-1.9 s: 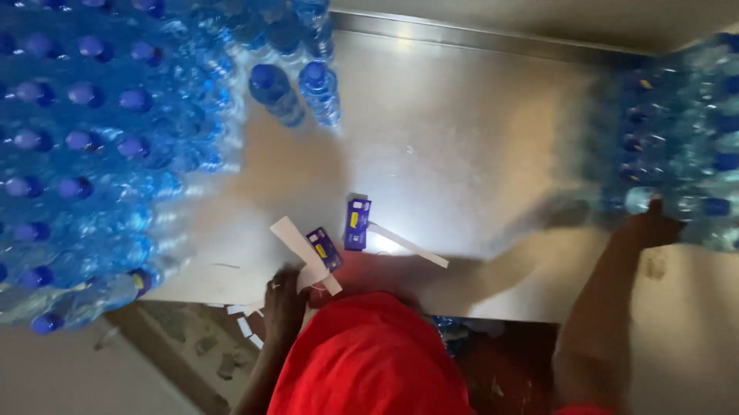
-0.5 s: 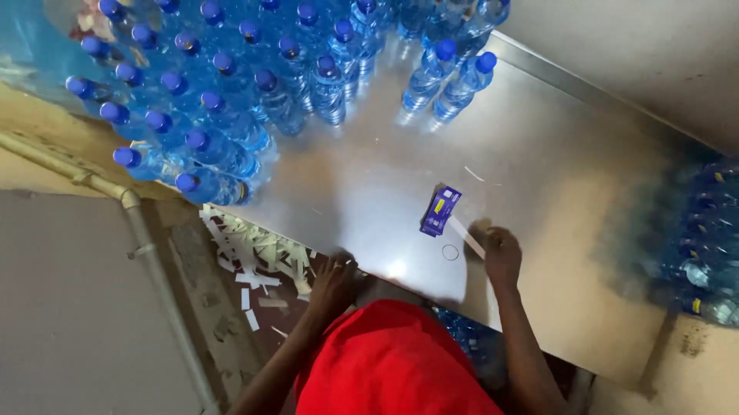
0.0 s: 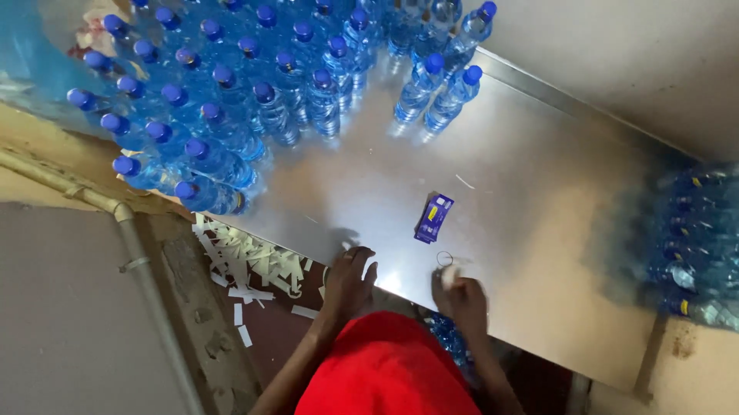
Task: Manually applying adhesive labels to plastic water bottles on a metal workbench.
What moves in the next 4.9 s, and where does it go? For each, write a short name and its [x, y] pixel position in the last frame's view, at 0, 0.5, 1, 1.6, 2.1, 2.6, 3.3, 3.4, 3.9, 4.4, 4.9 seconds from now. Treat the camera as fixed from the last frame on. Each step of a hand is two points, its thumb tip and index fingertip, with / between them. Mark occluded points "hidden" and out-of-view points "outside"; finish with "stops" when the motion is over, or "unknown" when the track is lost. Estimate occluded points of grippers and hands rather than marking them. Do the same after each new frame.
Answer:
purple and yellow adhesive label: hidden hidden hidden [438, 213] [453, 223] [418, 244] [410, 254] [408, 254] [417, 248] [426, 248] [416, 257]
white backing paper strip: [450, 277] [377, 281] hidden hidden hidden hidden hidden hidden hidden hidden hidden
left hand: [375, 265]/[374, 254] [369, 274]/[361, 258] [353, 244]/[338, 229] [337, 271]/[340, 246] [361, 238]/[354, 220] [415, 230]/[418, 225] [421, 272]/[417, 240] [413, 264]/[414, 241] [404, 268]/[418, 237] [411, 269]/[415, 238] [401, 272]/[412, 250]
right hand: [449, 286]/[452, 284] [395, 223]/[347, 218] [407, 225]/[393, 226] [438, 219]/[446, 221] [461, 224]/[457, 221] [442, 241]/[431, 231] [414, 258]/[413, 262] [410, 258]/[408, 262] [417, 252]/[419, 259] [431, 261]/[429, 252] [419, 263]/[418, 262]

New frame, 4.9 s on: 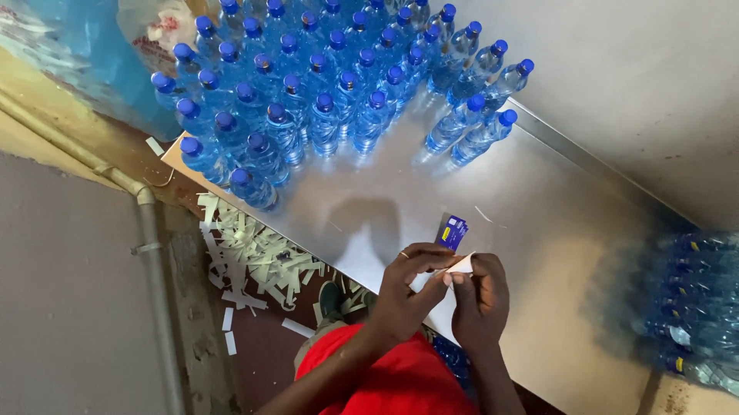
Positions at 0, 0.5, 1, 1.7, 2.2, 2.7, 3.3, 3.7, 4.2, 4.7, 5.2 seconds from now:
clear water bottle with blue cap: [324, 126] [324, 126] [324, 126] [324, 126] [324, 126] [324, 126] [324, 126] [361, 194] [384, 217] [392, 214] [392, 214]
purple and yellow adhesive label: [460, 265] [439, 278] [415, 297] [376, 260] [338, 248] [407, 250] [435, 247] [417, 250] [392, 236] [398, 232] [400, 228]
left hand: [449, 274]/[459, 257] [401, 265]/[398, 262] [413, 295]/[412, 277] [352, 264]/[360, 265] [360, 272]/[339, 256] [301, 196]/[283, 187] [340, 149]/[303, 134] [370, 192]/[359, 190] [389, 228]/[376, 232] [387, 227]/[385, 241] [390, 227]/[390, 239]
right hand: [461, 272]/[456, 273] [448, 289]/[448, 285] [424, 297]/[421, 292] [423, 277]/[420, 277] [366, 256]/[366, 253] [434, 257]/[435, 250] [450, 253]/[455, 244] [433, 256]/[436, 258] [401, 241]/[407, 242] [404, 237]/[407, 247] [407, 236]/[408, 245]

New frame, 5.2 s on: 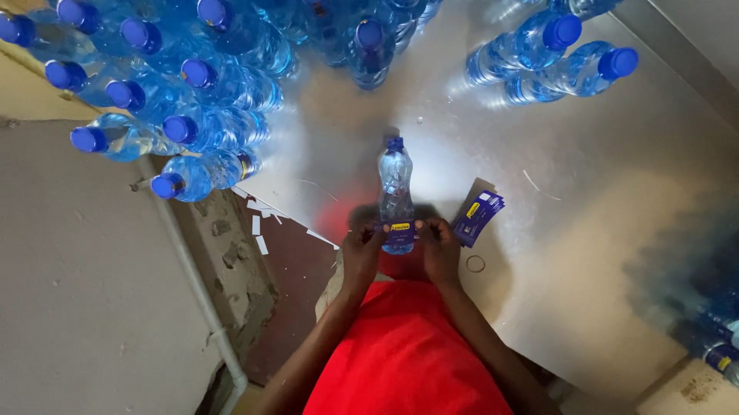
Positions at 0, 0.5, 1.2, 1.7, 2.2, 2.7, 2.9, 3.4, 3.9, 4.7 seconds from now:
clear water bottle with blue cap: [396, 196] [398, 196] [385, 200] [384, 215] [424, 220] [576, 331] [608, 354] outside outside outside
purple and yellow adhesive label: [400, 232] [401, 231] [390, 231] [389, 239] [431, 253] [523, 329] [562, 329] [719, 361] stops
left hand: [389, 222]/[389, 234] [390, 219]/[390, 232] [372, 221]/[375, 213] [374, 226]/[370, 222] [428, 240]/[415, 207] [507, 344]/[541, 300] [493, 337]/[539, 311] [454, 275]/[469, 250] [457, 270]/[457, 246] [435, 243]/[435, 225]
right hand: [416, 219]/[418, 226] [416, 218]/[418, 224] [411, 202]/[405, 201] [402, 233]/[389, 214] [445, 242]/[420, 234] [531, 305]/[537, 288] [592, 337]/[594, 340] outside [545, 254]/[545, 252] [507, 246]/[504, 233]

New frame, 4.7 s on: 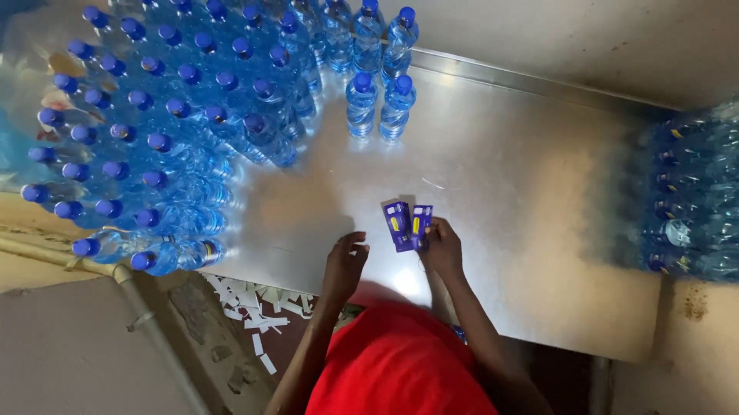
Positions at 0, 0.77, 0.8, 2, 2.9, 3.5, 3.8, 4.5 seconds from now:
clear water bottle with blue cap: [271, 141] [271, 141] [271, 141] [271, 141] [271, 141] [271, 141] [271, 141] [311, 183]
purple and yellow adhesive label: [421, 226] [396, 255] [395, 255] [404, 260] [361, 289] [257, 246] [356, 220] [362, 233]
left hand: [367, 247]/[364, 235] [390, 248]/[378, 230] [390, 248]/[380, 234] [358, 253]/[355, 254] [372, 280]/[369, 278] [266, 247]/[246, 254] [364, 250]/[347, 238] [326, 179]/[305, 181]
right hand: [427, 230]/[422, 223] [412, 254]/[410, 260] [410, 255]/[410, 261] [415, 270]/[420, 278] [386, 284]/[378, 284] [352, 308]/[347, 281] [365, 238]/[371, 235] [380, 232]/[385, 222]

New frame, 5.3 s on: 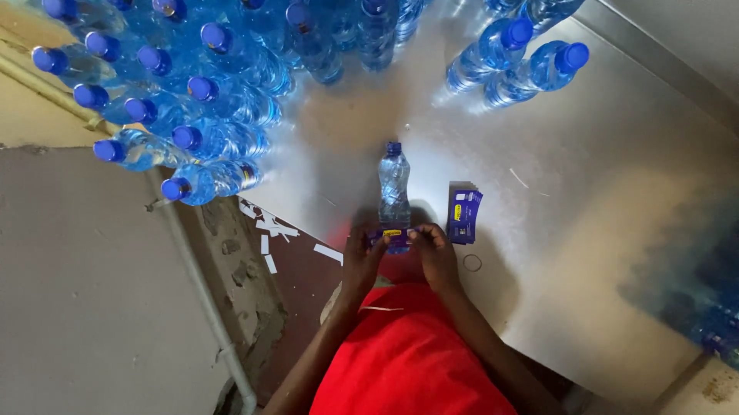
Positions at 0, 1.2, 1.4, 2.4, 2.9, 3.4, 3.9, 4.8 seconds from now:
clear water bottle with blue cap: [395, 197] [397, 192] [395, 194] [399, 206] [427, 209] [561, 262] [678, 391] outside
purple and yellow adhesive label: [393, 239] [396, 209] [396, 215] [400, 242] [439, 264] [585, 326] [691, 381] hidden
left hand: [389, 238]/[378, 223] [391, 220]/[380, 208] [402, 227]/[376, 210] [405, 241]/[380, 225] [421, 224]/[422, 215] [520, 295]/[529, 240] [496, 239]/[499, 221] [430, 234]/[423, 224]
right hand: [409, 230]/[410, 233] [409, 214]/[409, 216] [400, 229]/[406, 213] [417, 212]/[405, 217] [450, 220]/[426, 216] [544, 271]/[531, 241] [667, 371]/[644, 380] [520, 257]/[520, 253]

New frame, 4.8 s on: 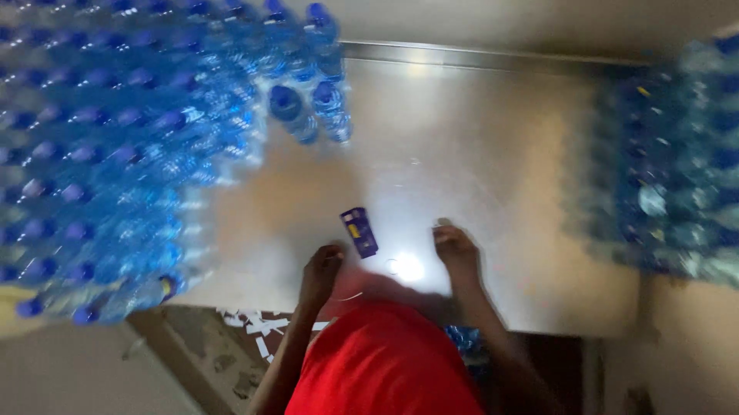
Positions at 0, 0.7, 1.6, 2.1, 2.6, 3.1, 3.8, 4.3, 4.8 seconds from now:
purple and yellow adhesive label: hidden [380, 221] [368, 251] [342, 256] [338, 289] [337, 270] [331, 296] [307, 319] [299, 330]
left hand: [340, 252]/[338, 249] [303, 262]/[306, 256] [357, 242]/[364, 234] [335, 259]/[328, 248] [335, 274]/[331, 271] [282, 299]/[276, 301] [299, 327]/[293, 317] [285, 348]/[264, 316] [284, 327]/[292, 327]
right hand: [446, 239]/[449, 236] [390, 221]/[389, 214] [368, 250]/[361, 240] [351, 261]/[354, 268] [343, 275]/[347, 283] [352, 279]/[356, 287] [346, 292]/[348, 297] [322, 321]/[323, 320] [304, 322]/[308, 317]

